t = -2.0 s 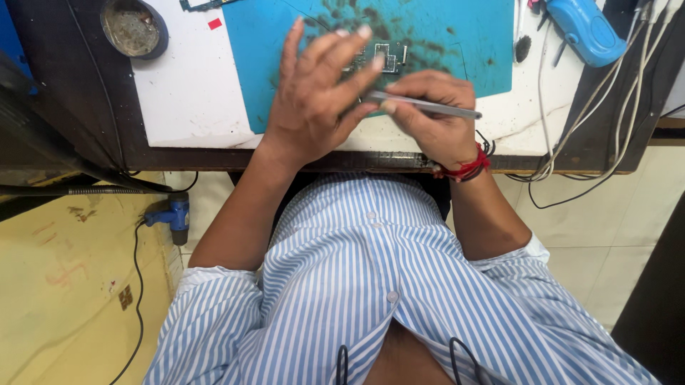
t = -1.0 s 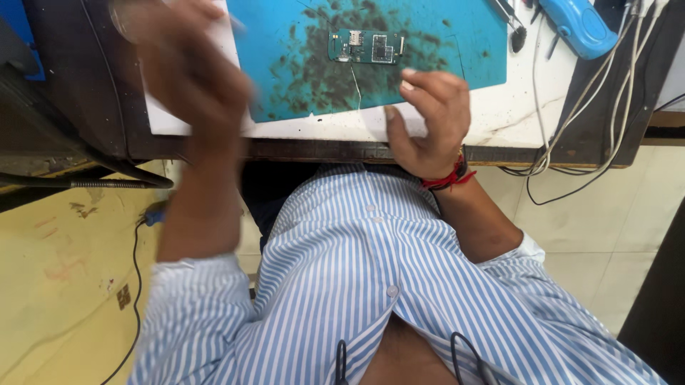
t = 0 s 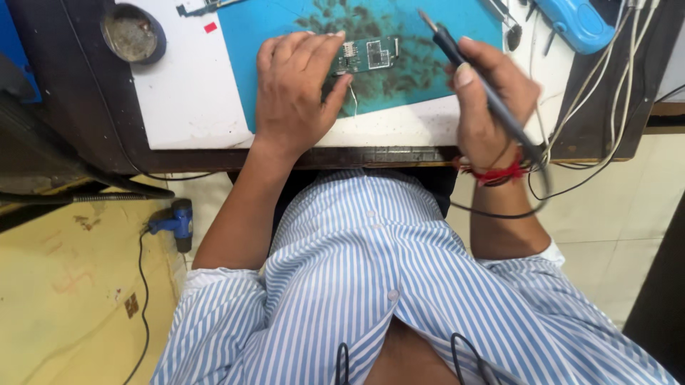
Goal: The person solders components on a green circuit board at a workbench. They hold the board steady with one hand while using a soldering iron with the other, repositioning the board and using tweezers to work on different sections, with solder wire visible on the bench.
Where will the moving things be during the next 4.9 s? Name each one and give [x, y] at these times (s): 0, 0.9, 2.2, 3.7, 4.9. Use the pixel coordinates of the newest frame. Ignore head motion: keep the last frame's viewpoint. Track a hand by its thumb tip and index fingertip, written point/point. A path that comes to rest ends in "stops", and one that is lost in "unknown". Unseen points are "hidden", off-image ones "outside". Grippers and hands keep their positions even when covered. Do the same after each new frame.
dark grey soldering iron: [482, 86] [416, 113] [410, 119] [403, 127] [415, 119]
left hand: [348, 78]/[339, 34] [347, 87]/[347, 66] stops
right hand: [456, 73]/[460, 54] [390, 95]/[400, 90] [384, 99]/[391, 92] [379, 102]/[387, 99] [384, 92]/[393, 87]

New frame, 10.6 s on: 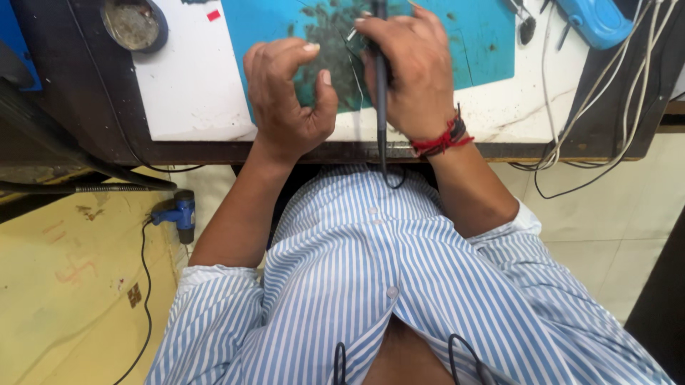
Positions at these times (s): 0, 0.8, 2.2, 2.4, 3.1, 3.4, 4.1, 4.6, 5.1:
green circuit board: [360, 34] [333, 43] [341, 43] stops
dark grey soldering iron: [381, 77] [372, 77] [414, 114] [405, 119] [416, 114] stops
left hand: [324, 73]/[311, 52] [328, 71]/[322, 49] [339, 74]/[341, 51] stops
right hand: [371, 58]/[367, 26] [363, 53]/[360, 32] [376, 85]/[384, 80] [373, 90]/[381, 86] [376, 83]/[385, 79] stops

